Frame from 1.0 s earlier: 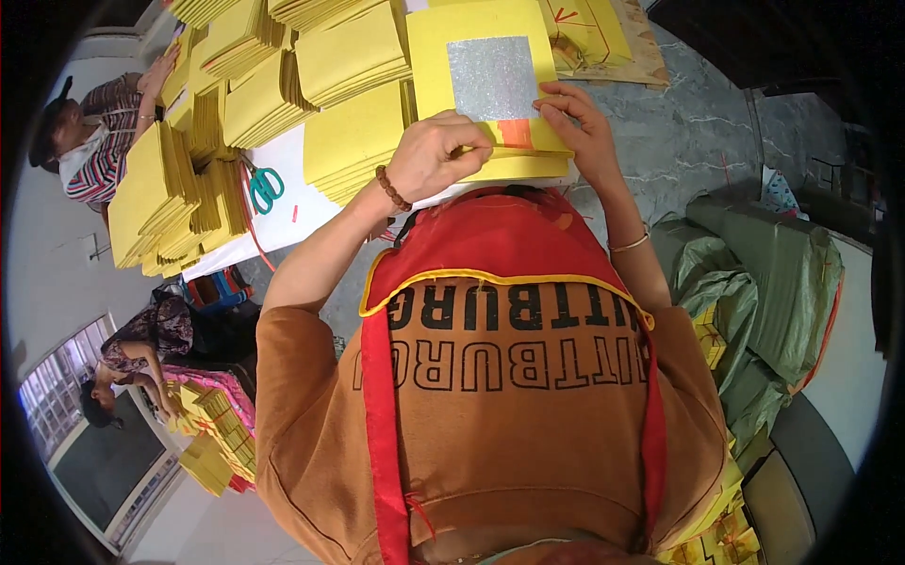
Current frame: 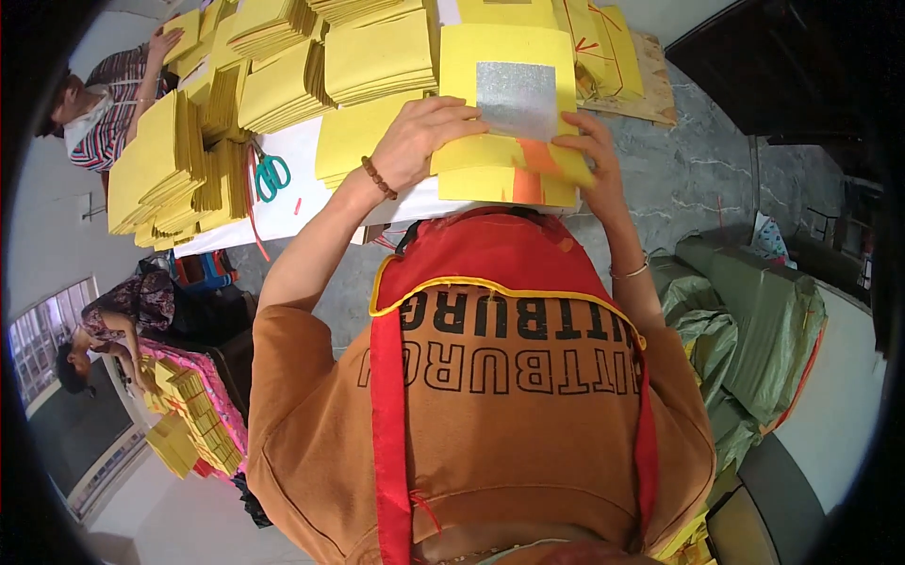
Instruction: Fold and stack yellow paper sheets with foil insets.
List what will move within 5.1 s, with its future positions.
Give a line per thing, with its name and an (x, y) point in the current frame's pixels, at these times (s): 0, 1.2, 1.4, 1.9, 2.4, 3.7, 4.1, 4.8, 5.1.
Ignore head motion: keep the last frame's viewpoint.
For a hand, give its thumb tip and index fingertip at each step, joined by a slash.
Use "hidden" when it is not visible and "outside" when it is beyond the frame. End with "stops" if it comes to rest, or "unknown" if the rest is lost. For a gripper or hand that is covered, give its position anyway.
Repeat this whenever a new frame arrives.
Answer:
yellow paper sheets with silver foil: (509, 99) (505, 90) (504, 84) (504, 83) (506, 79) (375, 134) (378, 135) (371, 127) (371, 127)
yellow paper sheets with silver foil: (503, 189) (503, 189) (503, 189) (503, 189) (503, 189) (503, 189) (503, 189) (503, 189) (508, 113)
left hand: (454, 155)/(485, 127) (464, 96)/(455, 105) (463, 90)/(456, 95) (522, 164)/(530, 109) (517, 165)/(527, 118) (375, 160)/(385, 127) (383, 178)/(388, 129) (489, 196)/(499, 173) (490, 190)/(495, 177)
right hand: (555, 162)/(552, 142) (551, 116)/(561, 92) (550, 116)/(560, 94) (551, 119)/(562, 97) (531, 177)/(540, 137) (550, 168)/(559, 122) (555, 167)/(556, 135) (554, 161)/(547, 143) (567, 153)/(549, 146)

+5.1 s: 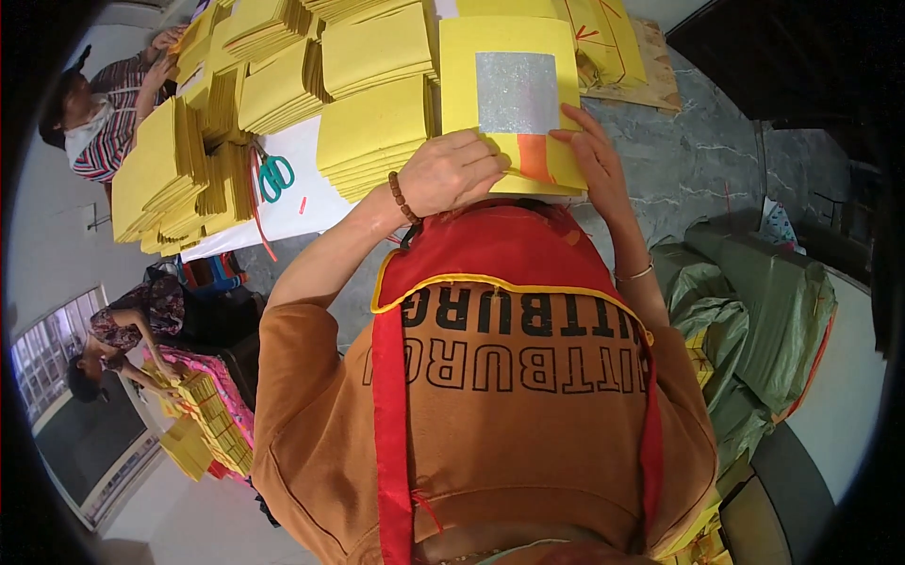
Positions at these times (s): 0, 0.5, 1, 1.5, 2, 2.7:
left hand: (496, 181)/(500, 167) (496, 179)/(498, 165) (485, 152)/(495, 142) (493, 203)/(521, 166) (490, 203)/(519, 161) (493, 181)/(517, 157)

